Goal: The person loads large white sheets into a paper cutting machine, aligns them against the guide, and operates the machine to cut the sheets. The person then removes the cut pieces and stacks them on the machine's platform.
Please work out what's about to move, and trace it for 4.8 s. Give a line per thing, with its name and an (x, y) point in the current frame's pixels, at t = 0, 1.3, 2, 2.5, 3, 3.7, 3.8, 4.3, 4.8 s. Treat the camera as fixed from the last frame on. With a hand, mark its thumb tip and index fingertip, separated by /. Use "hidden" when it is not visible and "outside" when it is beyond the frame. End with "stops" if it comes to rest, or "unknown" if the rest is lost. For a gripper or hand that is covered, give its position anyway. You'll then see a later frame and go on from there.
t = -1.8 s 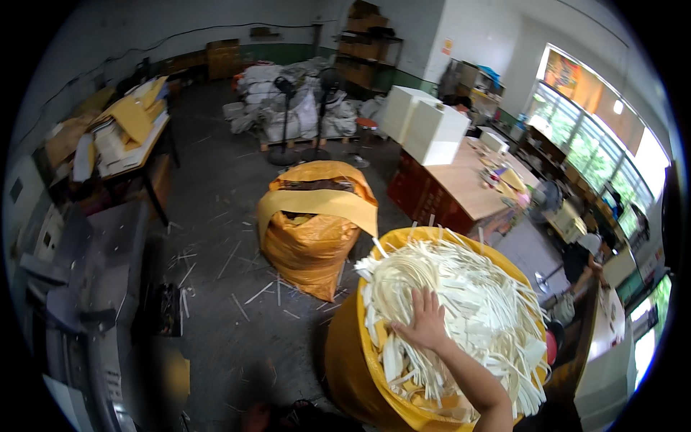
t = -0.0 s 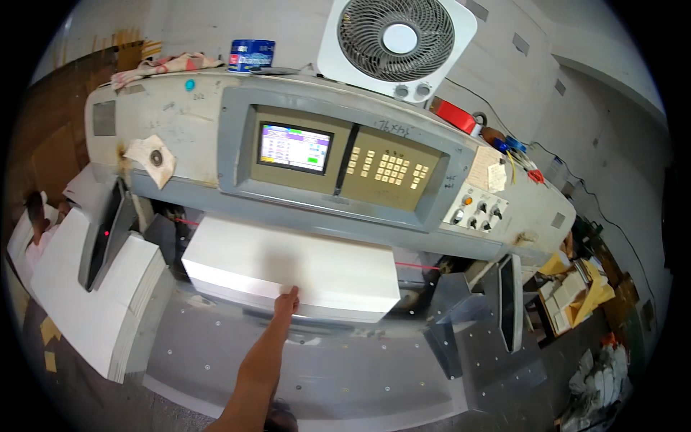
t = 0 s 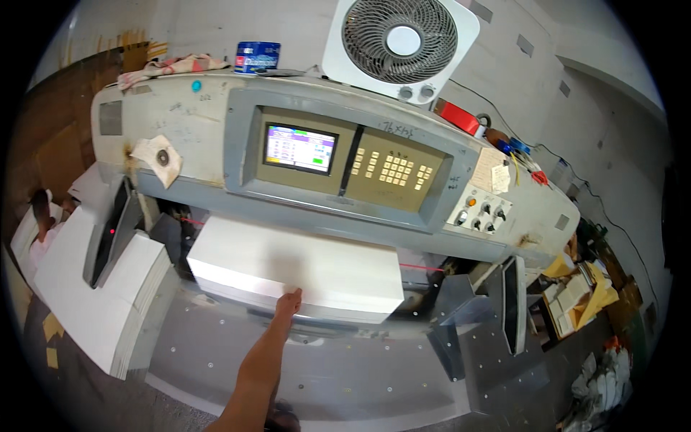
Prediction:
narrow white paper stack: (297, 272) (313, 280) (313, 280) (313, 280) (313, 280) (316, 278) (317, 281) (324, 345) (358, 421)
left hand: (308, 295)/(307, 304) (193, 380)/(188, 395) (190, 380)/(187, 395) (189, 379)/(186, 394) (189, 381)/(186, 394) (205, 274)/(210, 273) (208, 276)/(212, 274) (185, 336)/(194, 332) (189, 420)/(199, 407)

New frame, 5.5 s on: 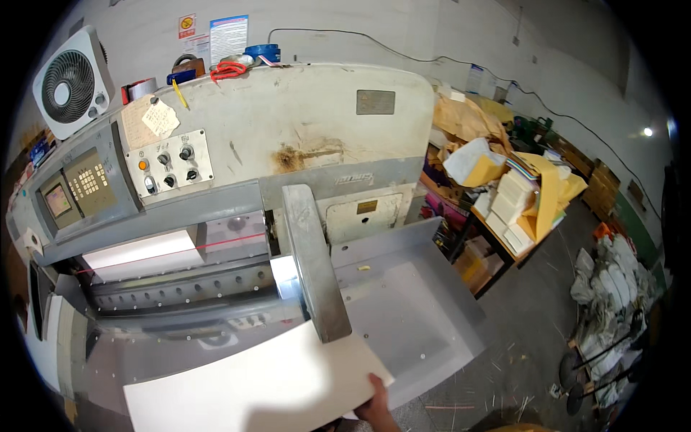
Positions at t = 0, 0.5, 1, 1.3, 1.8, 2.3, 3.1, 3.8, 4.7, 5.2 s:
narrow white paper stack: (259, 389) (381, 324) (374, 273) (369, 276) (320, 324) (250, 353) (154, 321) stops
narrow white paper stack: (142, 254) (142, 254) (142, 254) (142, 254) (142, 254) (142, 254) (142, 254) (128, 281) (124, 287) (115, 291)
right hand: (371, 377)/(359, 372) (478, 310)/(464, 305) (461, 268)/(448, 269) (462, 263)/(447, 268) (472, 294)/(460, 297) (444, 396)/(439, 392) (310, 400)/(320, 397) outside (225, 408)/(242, 405) (118, 321)/(131, 316)

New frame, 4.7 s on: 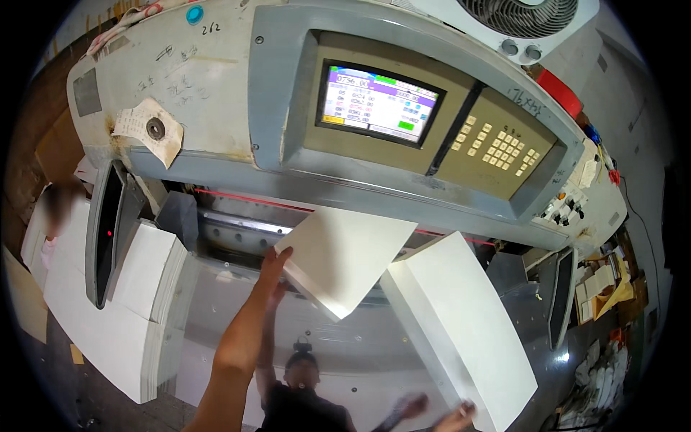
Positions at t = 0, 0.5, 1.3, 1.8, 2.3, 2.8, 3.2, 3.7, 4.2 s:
narrow white paper stack: (459, 329) (459, 329) (459, 329) (459, 329) (459, 329) (459, 329) (459, 329) (459, 329) (480, 348)
narrow white paper stack: (345, 257) (333, 261) (243, 229) (217, 211) (217, 200) (221, 199) stops
left hand: (286, 252)/(283, 245) (276, 267)/(275, 261) (211, 242)/(212, 243) (226, 246)/(213, 238) (234, 249)/(220, 235) (240, 253)/(227, 239) (224, 252)/(223, 246) (351, 377)/(355, 376) (464, 418)/(458, 414)
right hand: (453, 400)/(458, 396) (341, 310)/(352, 300) (281, 247)/(284, 238) (247, 211)/(257, 204) (242, 219)/(251, 197) (246, 203)/(255, 193) (321, 372)/(318, 370) outside/(516, 427) (523, 386)/(514, 379)

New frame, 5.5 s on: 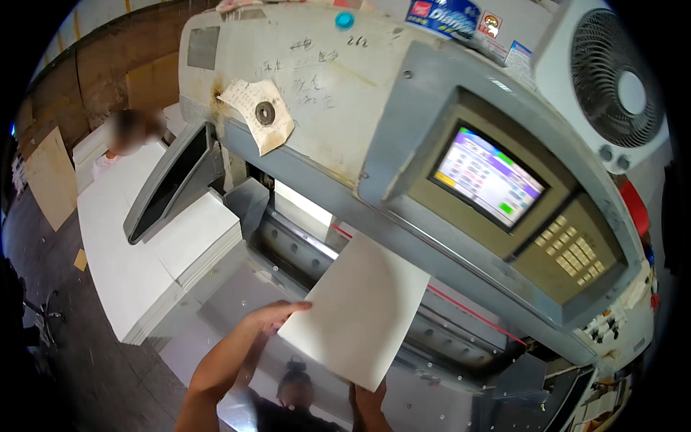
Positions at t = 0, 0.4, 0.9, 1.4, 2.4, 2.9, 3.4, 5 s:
narrow white paper stack: (356, 308) (351, 267) (356, 254) (375, 246) (376, 251) (373, 246) stops
large white paper stack: (157, 246) (157, 246) (157, 246) (157, 246) (157, 246) (157, 246) (157, 246) (197, 337)
left hand: (309, 307)/(310, 319) (314, 243)/(316, 257) (312, 262)/(300, 257) (368, 230)/(342, 228) (362, 228)/(360, 233) (322, 296)/(320, 295) (104, 322)/(116, 312) (162, 421)/(172, 407)
right hand: (360, 372)/(370, 363) (359, 318)/(368, 310) (366, 297)/(376, 290) (392, 265)/(396, 259) (399, 368)/(409, 356) (404, 370)/(413, 360) (291, 279)/(299, 269) (308, 329)/(300, 310)

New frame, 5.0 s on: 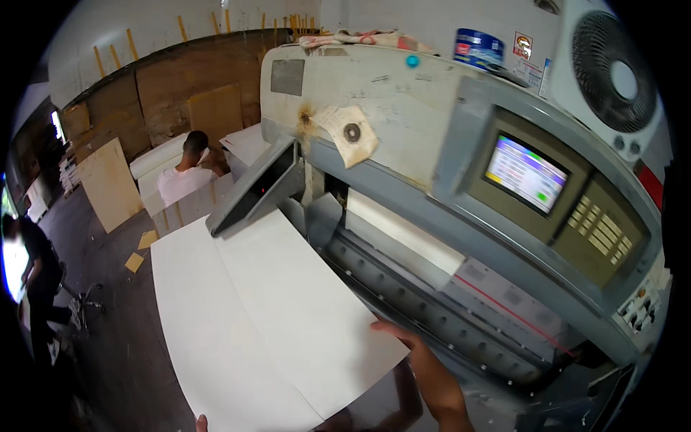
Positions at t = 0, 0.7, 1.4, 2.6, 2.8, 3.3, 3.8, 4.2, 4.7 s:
large white paper stack: (265, 329) (415, 420) (480, 409) (479, 406) (481, 390) (489, 342) (494, 323) (497, 311) (506, 313)
left hand: (208, 404)/(222, 394) outside outside/(372, 429) outside outside/(389, 431) (437, 360)/(415, 347) (464, 321)/(434, 318) (479, 284)/(458, 285) (482, 281)/(463, 274)
right hand: (373, 328)/(365, 312) outside outside outside outside (508, 410)/(515, 403) (521, 376)/(528, 369) (533, 342)/(539, 332) (535, 332)/(540, 324)

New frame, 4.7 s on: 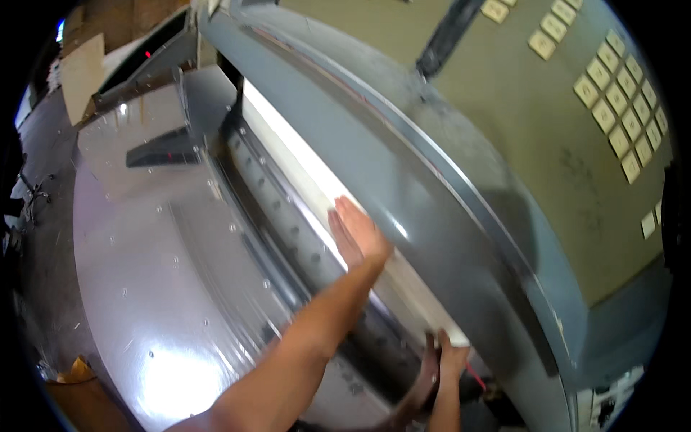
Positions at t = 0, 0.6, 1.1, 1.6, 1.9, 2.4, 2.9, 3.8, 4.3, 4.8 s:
large white paper stack: (399, 283) (408, 294) (396, 284) (397, 282) (398, 277) (398, 272) (400, 272) (377, 282) (370, 271) (391, 310)
left hand: (373, 221)/(342, 199) (393, 246)/(367, 232) (411, 309)/(403, 305) (430, 285)/(421, 294) (430, 284)/(425, 293) (357, 185)/(357, 203) (360, 194)/(360, 207) (415, 307)/(407, 299) (407, 292)/(398, 290) (397, 298)/(389, 282)
right hand: (439, 329)/(451, 321) (439, 332)/(446, 325) (481, 311)/(475, 306) (476, 315)/(468, 310) (477, 316)/(468, 310) (418, 413)/(425, 407) (415, 412)/(423, 406) outside/(390, 426) outside (436, 345)/(442, 342)

